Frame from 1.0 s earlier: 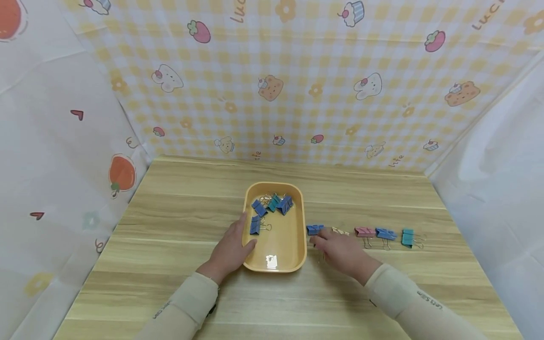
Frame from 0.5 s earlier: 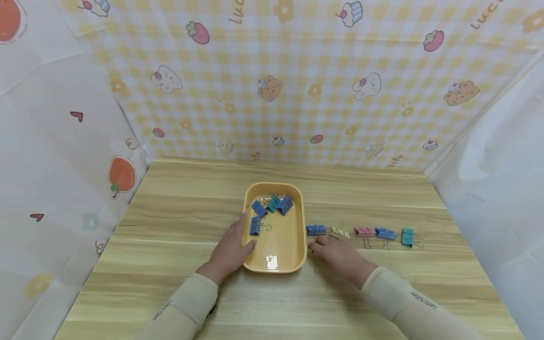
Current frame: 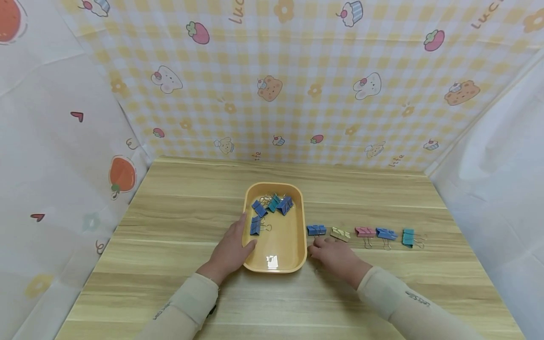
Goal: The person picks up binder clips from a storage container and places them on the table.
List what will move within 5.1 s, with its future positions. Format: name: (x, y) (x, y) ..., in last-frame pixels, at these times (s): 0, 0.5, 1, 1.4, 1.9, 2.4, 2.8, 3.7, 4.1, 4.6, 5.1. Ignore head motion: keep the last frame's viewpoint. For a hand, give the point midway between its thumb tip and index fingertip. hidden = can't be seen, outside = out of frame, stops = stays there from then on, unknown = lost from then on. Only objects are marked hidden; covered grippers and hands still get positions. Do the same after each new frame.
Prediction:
right hand: (309, 257) (309, 258) (311, 258) (312, 258) (313, 259) (311, 261) (307, 261) (319, 244) (313, 228) (298, 221) (279, 219)

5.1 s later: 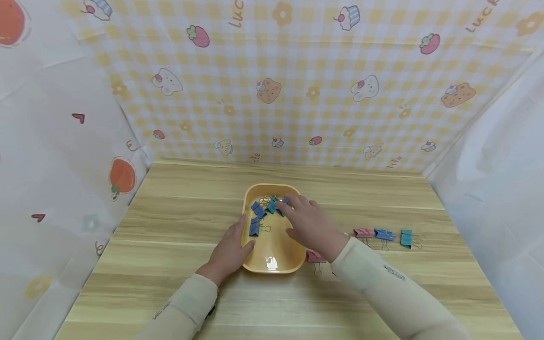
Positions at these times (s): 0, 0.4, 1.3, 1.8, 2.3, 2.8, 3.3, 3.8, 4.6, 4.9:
right hand: (278, 219) (264, 220) (253, 223) (249, 229) (247, 230) (248, 230) (247, 229) (249, 231) stops

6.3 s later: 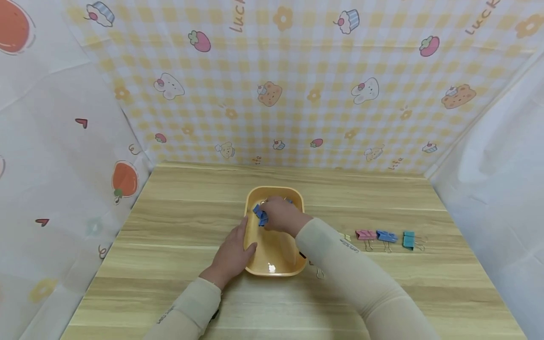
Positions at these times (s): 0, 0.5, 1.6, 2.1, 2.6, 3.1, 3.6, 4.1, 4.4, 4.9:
blue binder clip: (263, 221) (266, 220) (284, 214) (292, 213) (301, 218) (309, 224) (318, 230) (326, 235) (329, 240) (333, 245)
right hand: (259, 221) (260, 221) (278, 214) (285, 214) (295, 219) (304, 225) (313, 231) (322, 236) (326, 241) (329, 246)

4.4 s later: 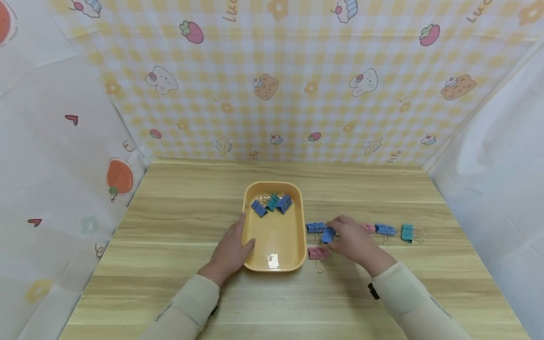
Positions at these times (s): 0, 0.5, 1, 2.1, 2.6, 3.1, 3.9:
blue binder clip: (328, 235) (331, 240) (334, 244) (335, 253) stops
right hand: (324, 237) (327, 241) (330, 245) (332, 256) stops

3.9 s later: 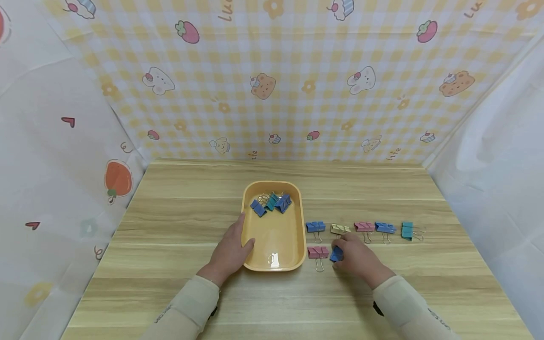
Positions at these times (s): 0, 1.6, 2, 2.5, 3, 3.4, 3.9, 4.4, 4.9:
right hand: (331, 259) (323, 237) (316, 227) (308, 217) (295, 207) (284, 204) (275, 201) (272, 201) (271, 203)

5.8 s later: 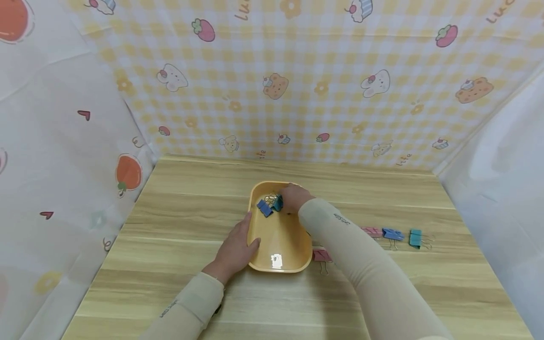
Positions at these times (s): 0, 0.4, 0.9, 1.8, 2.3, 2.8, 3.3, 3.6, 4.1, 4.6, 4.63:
blue binder clip: hidden hidden hidden hidden hidden hidden (287, 200) (290, 202) (298, 202) (311, 201) (312, 202)
right hand: (279, 205) (280, 205) (280, 206) (279, 204) (282, 204) (281, 205) (282, 202) (283, 201) (290, 201) (303, 202) (304, 202)

